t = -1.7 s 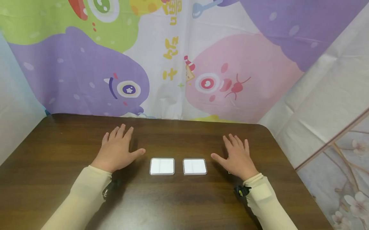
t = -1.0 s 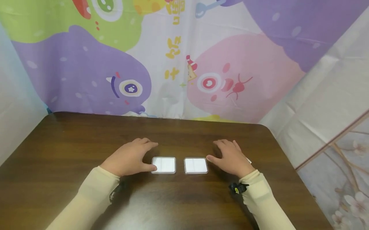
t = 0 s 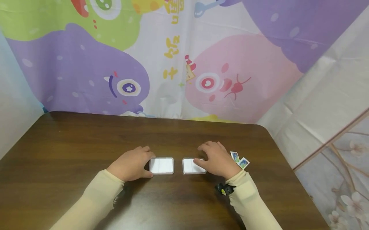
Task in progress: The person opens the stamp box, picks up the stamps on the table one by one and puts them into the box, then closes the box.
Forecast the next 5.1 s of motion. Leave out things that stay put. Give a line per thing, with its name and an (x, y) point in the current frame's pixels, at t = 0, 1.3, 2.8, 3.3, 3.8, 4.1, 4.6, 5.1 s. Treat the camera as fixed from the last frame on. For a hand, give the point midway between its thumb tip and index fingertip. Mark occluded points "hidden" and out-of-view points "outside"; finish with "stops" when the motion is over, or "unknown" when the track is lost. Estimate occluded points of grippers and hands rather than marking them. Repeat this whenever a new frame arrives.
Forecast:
white stamp box base: (161, 166) (164, 170) (167, 173) (167, 172) (167, 172) (167, 171) (167, 171) (169, 169)
clear plastic lid: (161, 165) (164, 169) (167, 171) (167, 172) (167, 171) (167, 170) (169, 168) (171, 166)
left hand: (154, 165) (156, 169) (158, 172) (158, 172) (157, 171) stops
right hand: (194, 153) (177, 164) unknown

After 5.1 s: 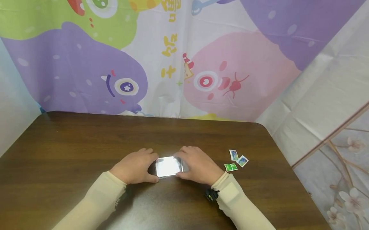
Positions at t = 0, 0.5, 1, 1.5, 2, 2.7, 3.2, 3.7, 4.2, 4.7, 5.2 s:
clear plastic lid: (170, 165) (174, 157) (174, 157) (175, 156) (177, 154) (178, 150) (185, 145) (188, 135) (185, 130) (183, 131) (182, 133)
right hand: (174, 163) (178, 156) (178, 156) (179, 155) (180, 153) (182, 150) (189, 145) (191, 135) (188, 130) (186, 132) (185, 134)

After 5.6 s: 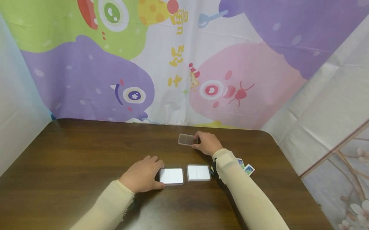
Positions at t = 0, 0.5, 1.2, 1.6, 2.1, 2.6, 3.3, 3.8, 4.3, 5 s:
white stamp box base: (172, 176) (172, 176) (173, 176) (173, 176) (173, 177) (174, 176) (174, 176) (172, 176) (161, 169) (155, 167)
left hand: (162, 175) (163, 175) (163, 174) (163, 174) (163, 175) (165, 173) (167, 174) (165, 173) (154, 167) (149, 164)
right hand: (191, 141) (196, 142) (199, 163) (197, 169) stops

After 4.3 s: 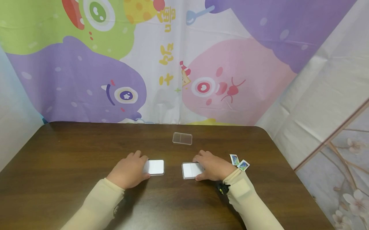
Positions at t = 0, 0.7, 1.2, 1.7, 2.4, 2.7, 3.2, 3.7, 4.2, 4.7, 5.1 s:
white stamp box base: (194, 171) (194, 171) (194, 171) (189, 176) (181, 182) stops
clear plastic lid: (194, 171) (194, 171) (194, 171) (189, 175) (181, 181) (179, 182) (179, 182) (179, 180) (186, 170) (185, 164) (185, 164)
left hand: (148, 167) (143, 164) (165, 163) (170, 175) (169, 179) stops

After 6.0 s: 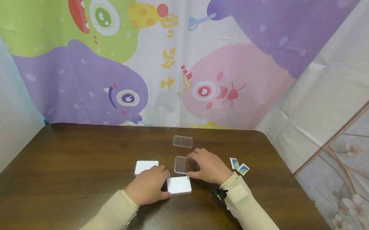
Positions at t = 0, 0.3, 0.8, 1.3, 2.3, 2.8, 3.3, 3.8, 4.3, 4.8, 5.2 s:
clear plastic lid: (187, 165) (188, 164) (190, 162) (194, 159) (206, 143) stops
right hand: (186, 164) (187, 163) (189, 159) (193, 157) (204, 143) (202, 142) (202, 142) (210, 146) (219, 159) (224, 167) (225, 172)

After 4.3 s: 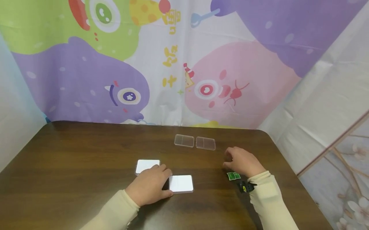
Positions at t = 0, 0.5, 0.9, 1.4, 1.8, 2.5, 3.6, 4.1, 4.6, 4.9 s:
green postage stamp: (231, 176) (231, 176) (230, 175) (230, 174) (230, 174) (224, 170) stops
right hand: (221, 159) (226, 167) (227, 172) (227, 172) (226, 172) (219, 167) (217, 168) (217, 165) stops

